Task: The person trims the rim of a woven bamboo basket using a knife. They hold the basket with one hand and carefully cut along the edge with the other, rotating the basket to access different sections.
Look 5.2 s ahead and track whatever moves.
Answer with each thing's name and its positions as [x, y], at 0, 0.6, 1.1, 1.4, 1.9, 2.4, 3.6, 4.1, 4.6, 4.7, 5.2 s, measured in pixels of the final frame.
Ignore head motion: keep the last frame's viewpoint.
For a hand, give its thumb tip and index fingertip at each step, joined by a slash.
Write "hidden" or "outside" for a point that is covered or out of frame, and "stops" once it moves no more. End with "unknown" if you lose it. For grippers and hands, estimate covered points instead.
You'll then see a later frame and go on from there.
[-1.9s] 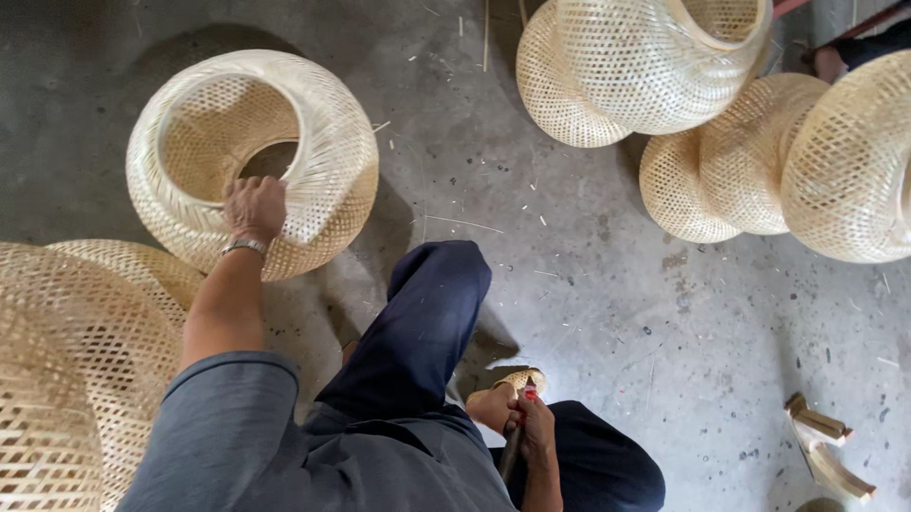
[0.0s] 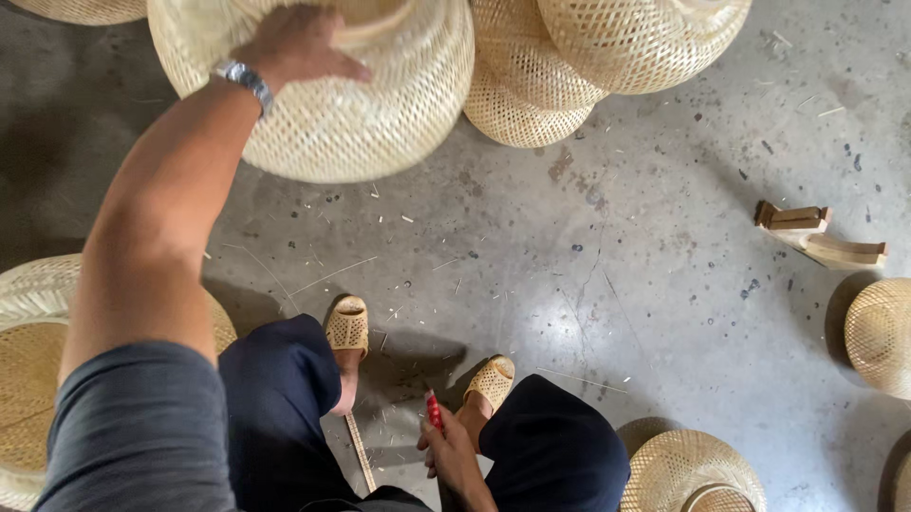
large woven bamboo basket: hidden [361, 306] [489, 442] [437, 343] [415, 357] [223, 463] [213, 494] [206, 510] outside outside outside
knife with red-wrapped handle: [437, 424] [481, 401] [507, 454] [532, 436] [525, 429] [515, 437] [466, 467] [467, 461] [452, 439] [432, 474] [425, 490]
right hand: [422, 417]/[419, 408] [515, 366]/[471, 365] [564, 406]/[541, 382] [567, 405]/[533, 389] [548, 393]/[519, 383] [537, 412]/[511, 390] [441, 462]/[467, 415] [428, 426]/[464, 420] [425, 433]/[469, 376] [415, 451]/[461, 373] [414, 442]/[465, 357]

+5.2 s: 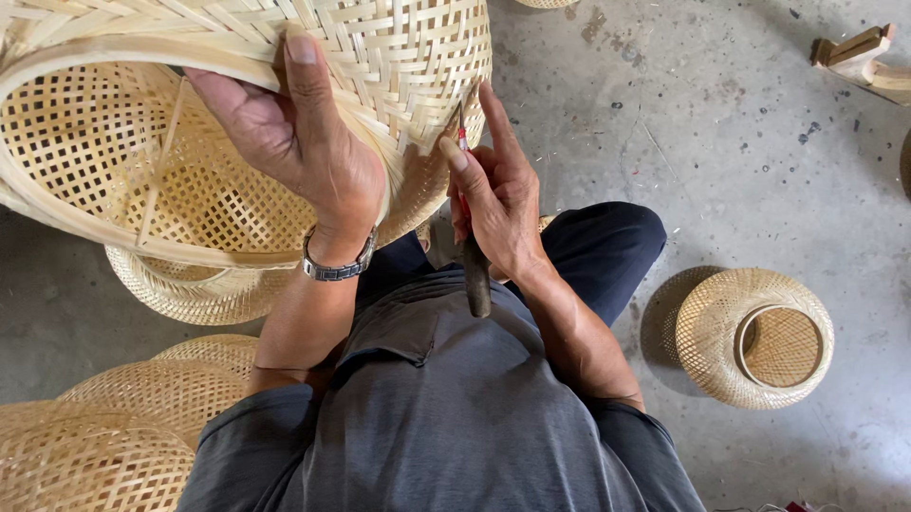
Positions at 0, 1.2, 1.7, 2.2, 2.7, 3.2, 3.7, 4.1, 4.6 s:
large woven bamboo basket: [242, 100] [297, 86] [314, 89] [329, 92] [323, 100] [291, 91] [279, 90] [278, 91] [286, 86]
knife with red-wrapped handle: [468, 213] [451, 198] [490, 186] [496, 185] [508, 205] [500, 184] [501, 199] [499, 160] [561, 246]
left hand: [297, 58]/[192, 27] outside/[275, 15] unknown
right hand: [450, 152]/[485, 78] [437, 208]/[443, 156] [465, 191]/[481, 159] [474, 183]/[489, 182] [492, 202]/[523, 147] [482, 173]/[526, 107] [480, 159]/[511, 104] [484, 156]/[509, 104] [568, 154]/[596, 116]

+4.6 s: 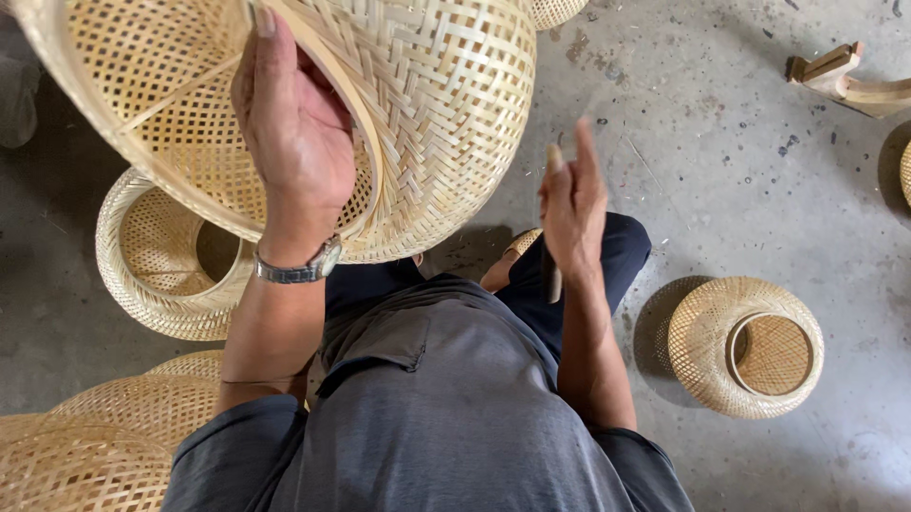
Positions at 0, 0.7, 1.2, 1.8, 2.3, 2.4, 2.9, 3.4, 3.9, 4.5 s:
large woven bamboo basket: [292, 92] [326, 99] [368, 101] [366, 103] [339, 59] [318, 45] [350, 86] [349, 93] stops
knife with red-wrapped handle: [552, 249] [572, 213] [573, 224] [588, 236] [565, 309] [571, 293] [544, 202] [535, 201] [507, 231] [502, 223]
left hand: [282, 47]/outside [350, 56]/[381, 61] [401, 78]/[426, 69] [363, 65]/[418, 31] outside outside [336, 11]/[367, 7] [312, 22]/[343, 19] [303, 16]/outside [307, 16]/outside
right hand: [557, 160]/[582, 124] [548, 188]/[581, 148] [516, 203]/[603, 119] [526, 228]/[608, 133] [551, 193]/[570, 153] [582, 200]/[580, 167] [532, 200]/[555, 151] [531, 207]/[555, 154] [454, 234]/[494, 147] [456, 226]/[483, 145]

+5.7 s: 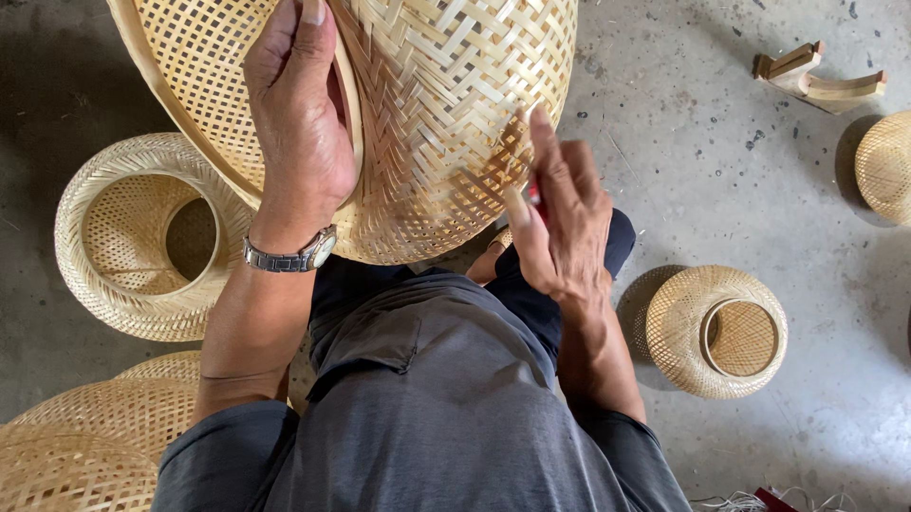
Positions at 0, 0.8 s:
knife with red-wrapped handle: [534, 192] [513, 179]
right hand: [514, 187]/[545, 120] [500, 183]/[507, 127]

